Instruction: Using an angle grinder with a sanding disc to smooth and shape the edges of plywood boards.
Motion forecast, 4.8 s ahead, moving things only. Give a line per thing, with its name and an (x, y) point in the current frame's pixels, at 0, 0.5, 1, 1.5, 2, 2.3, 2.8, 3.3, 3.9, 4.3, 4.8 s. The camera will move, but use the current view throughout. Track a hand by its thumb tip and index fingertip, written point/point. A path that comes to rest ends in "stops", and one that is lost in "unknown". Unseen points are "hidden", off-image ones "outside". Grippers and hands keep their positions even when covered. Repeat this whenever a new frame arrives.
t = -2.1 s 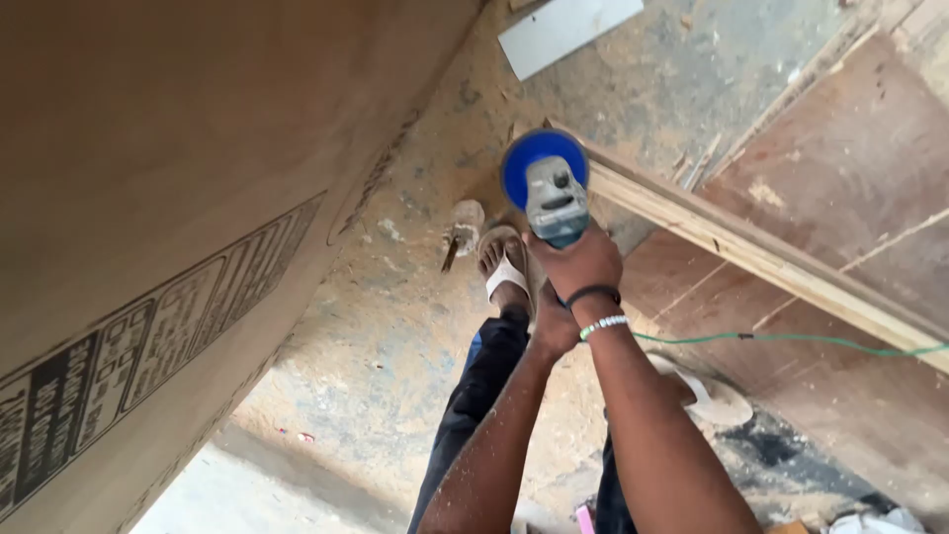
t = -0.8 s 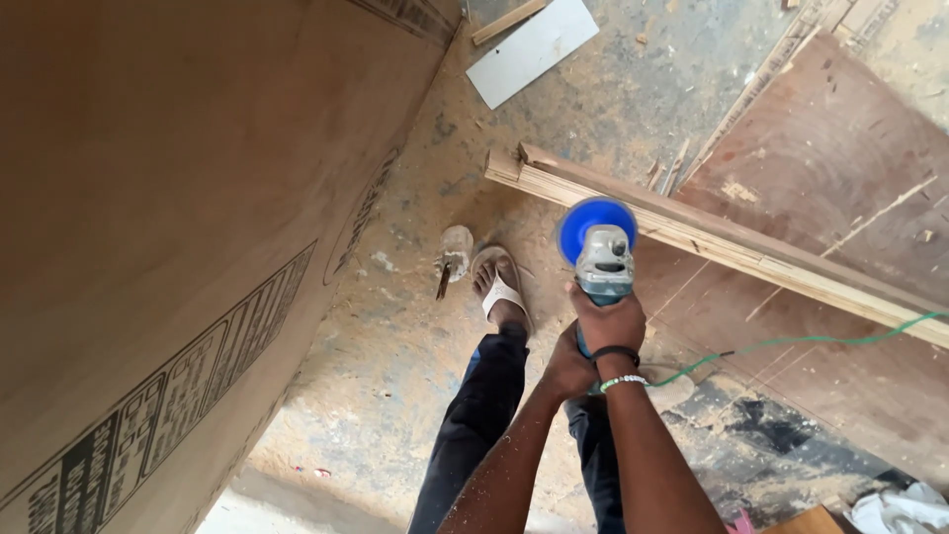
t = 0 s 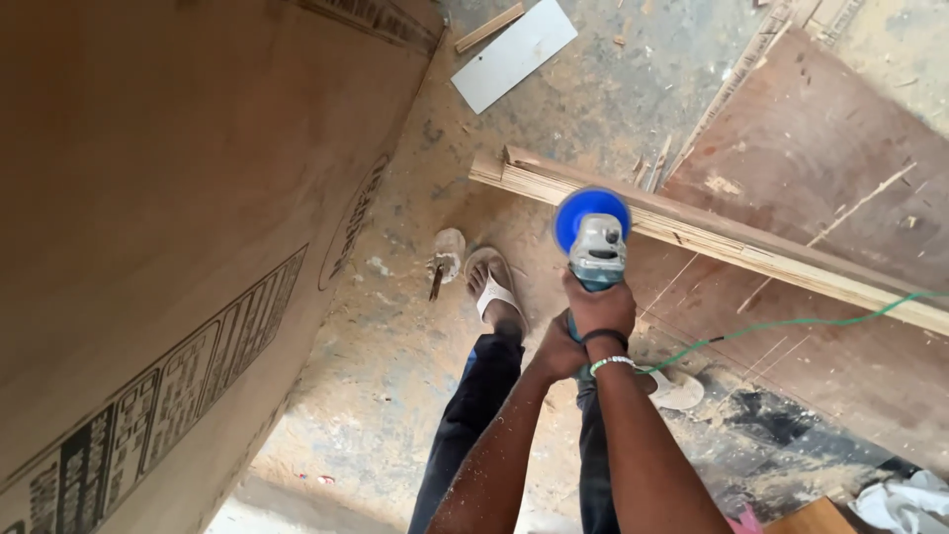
angle grinder with blue sanding disc: (598, 257) (506, 230) (617, 260) (551, 235) (530, 219) (626, 260) (651, 274) (668, 274) (621, 255) (697, 280) (637, 257)
left hand: (610, 346)/(598, 313) (557, 313)/(542, 289) (628, 350)/(614, 318) (582, 325)/(570, 294) (568, 299)/(559, 280) (641, 352)/(625, 313) (669, 365)/(651, 329) (678, 365)/(661, 327) (655, 340)/(644, 324) (701, 371)/(686, 339) (667, 341)/(658, 328)
right hand: (562, 272)/(592, 280) (483, 257)/(519, 243) (581, 275)/(608, 284) (521, 258)/(552, 253) (503, 247)/(537, 238) (592, 278)/(623, 287) (618, 292)/(645, 292) (635, 291)/(658, 301) (603, 284)/(632, 273) (664, 298)/(686, 307) (620, 282)/(645, 276)

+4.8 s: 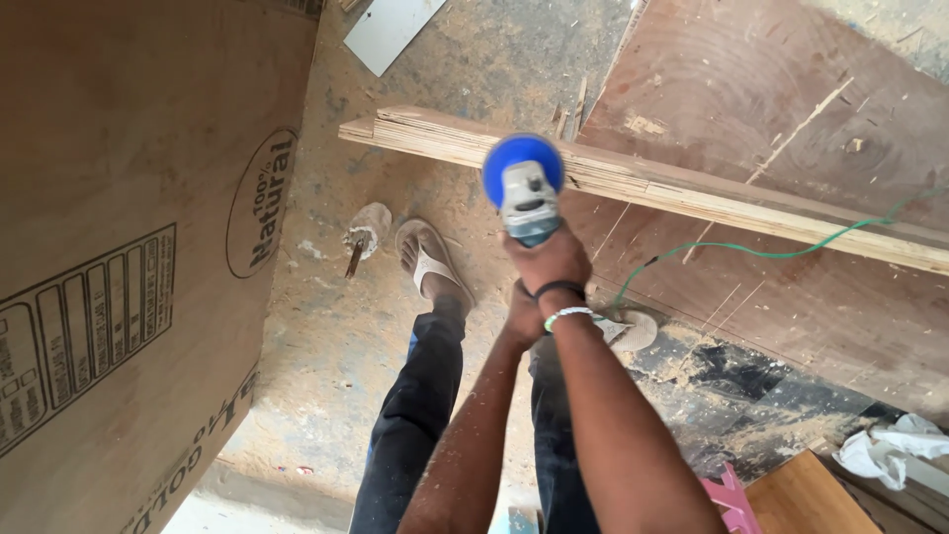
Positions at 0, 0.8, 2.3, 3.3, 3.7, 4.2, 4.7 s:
angle grinder with blue sanding disc: (529, 209) (632, 255) (688, 317) (621, 266) (536, 222) (640, 251) (615, 249)
left hand: (572, 297)/(568, 285) (626, 344)/(592, 305) (683, 399)/(656, 349) (617, 353)/(589, 323) (566, 315)/(560, 297) (636, 348)/(620, 305) (638, 339)/(631, 323)
right hand: (505, 236)/(537, 229) (596, 266)/(621, 276) (666, 338)/(673, 327) (586, 283)/(597, 294) (504, 243)/(541, 240) (612, 257)/(632, 273) (587, 268)/(613, 262)

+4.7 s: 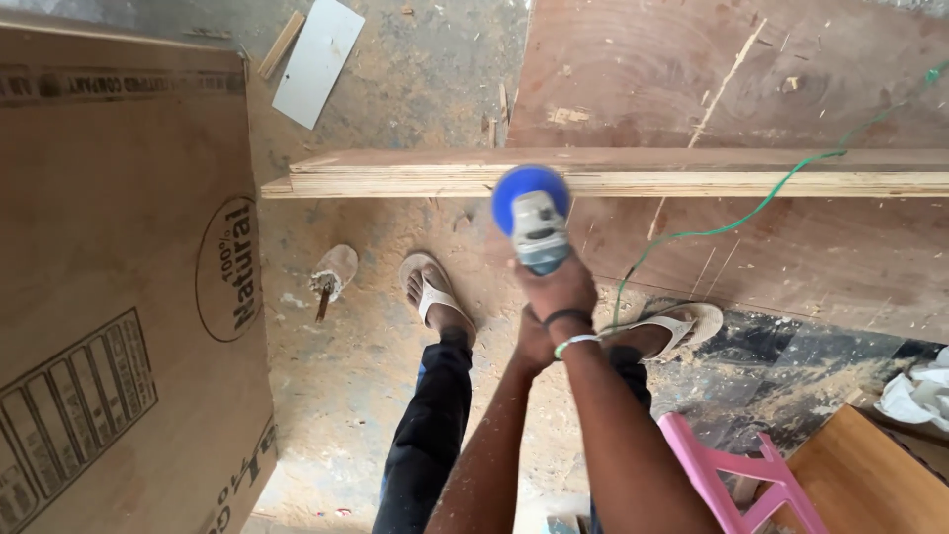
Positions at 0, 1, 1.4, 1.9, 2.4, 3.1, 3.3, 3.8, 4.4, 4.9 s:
angle grinder with blue sanding disc: (540, 239) (610, 233) (569, 233) (672, 234) (637, 234) (681, 238) (679, 234) (854, 291) (896, 303) outside
green power cord: (746, 218) (746, 218) (746, 218) (746, 218) (746, 218) (746, 218) (746, 218) (746, 218) (555, 215) (601, 238)
left hand: (585, 323)/(579, 309) (624, 330)/(609, 297) (616, 314)/(608, 301) (684, 329)/(660, 297) (664, 318)/(654, 300) (690, 325)/(663, 293) (693, 328)/(665, 293) (756, 405)/(734, 346) (543, 167)/(559, 150) (641, 217)/(639, 197)
right hand: (510, 265)/(539, 253) (572, 254)/(599, 258) (544, 262)/(579, 244) (637, 251)/(663, 257) (614, 259)/(643, 248) (651, 252)/(669, 257) (649, 252)/(668, 256) (856, 287)/(841, 277) outside/(908, 286) outside

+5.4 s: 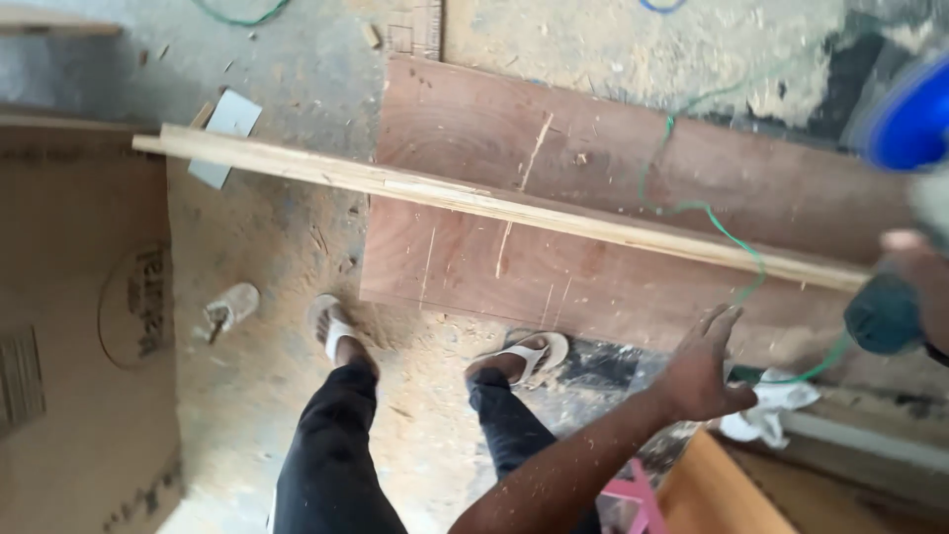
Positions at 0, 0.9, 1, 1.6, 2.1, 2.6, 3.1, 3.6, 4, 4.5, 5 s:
angle grinder with blue sanding disc: (910, 245) (557, 221) (545, 214) (558, 193) (522, 169) (471, 155) (514, 162) (532, 148) (516, 159) (526, 181) (575, 197)
green power cord: (749, 260) (676, 141) stops
left hand: (748, 394)/(733, 305) (604, 208)/(601, 190) (584, 219)/(586, 193) (597, 155)/(583, 151) (570, 99)/(563, 109) (522, 92)/(520, 107) (552, 90)/(546, 98) (549, 81)/(539, 90) (546, 86)/(543, 97) (559, 120)/(555, 129) (601, 131)/(599, 136)
right hand: (883, 229)/(897, 208) (554, 238)/(561, 204) (547, 241)/(542, 204) (568, 210)/(548, 175) (545, 181)/(521, 152) (496, 173)/(482, 142) (543, 171)/(518, 144) (553, 158)/(531, 135) (550, 174)/(530, 144) (566, 189)/(547, 159) (608, 215)/(584, 192)

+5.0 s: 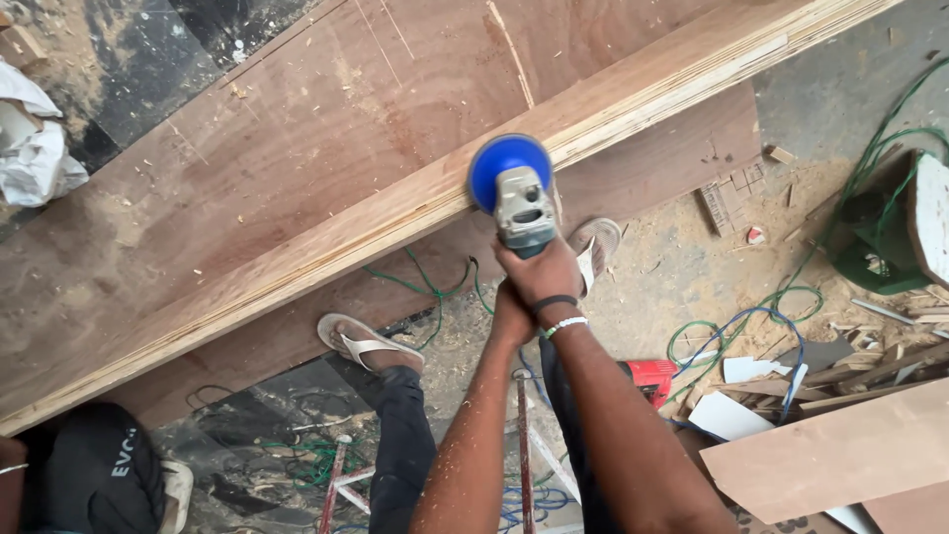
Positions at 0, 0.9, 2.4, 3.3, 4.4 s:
angle grinder with blue sanding disc: (523, 217) (545, 210) (474, 235) (385, 279) (339, 312)
left hand: (552, 287)/(543, 276) (558, 288)/(549, 270) (498, 307)/(493, 292) (425, 348)/(423, 329) (383, 361)/(387, 339)
right hand: (495, 244)/(529, 237) (506, 240)/(537, 240) (432, 263)/(471, 257) (340, 308)/(383, 293) (302, 349)/(342, 320)

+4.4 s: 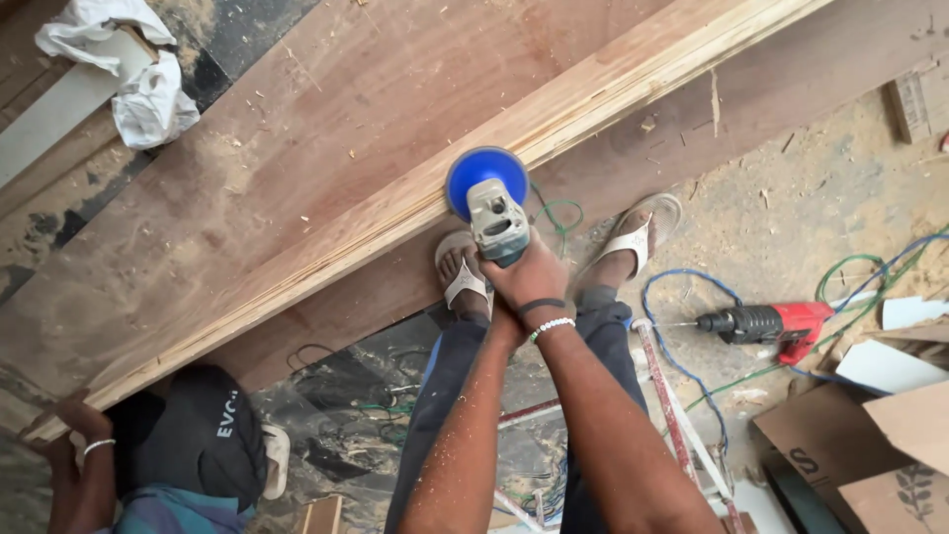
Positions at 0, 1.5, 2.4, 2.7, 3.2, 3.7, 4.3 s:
angle grinder with blue sanding disc: (498, 227) (477, 251) (605, 161) (616, 164) (489, 239) (374, 290) (511, 226)
left hand: (540, 286)/(537, 265) (515, 317)/(509, 294) (593, 249)/(585, 234) (615, 253)/(605, 244) (515, 309)/(508, 295) (418, 342)/(408, 315) (507, 296)/(502, 283)
right hand: (477, 259)/(515, 228) (454, 281)/(492, 261) (565, 190)/(597, 195) (590, 197)/(626, 207) (461, 275)/(500, 265) (336, 329)/(377, 308) (459, 256)/(491, 262)

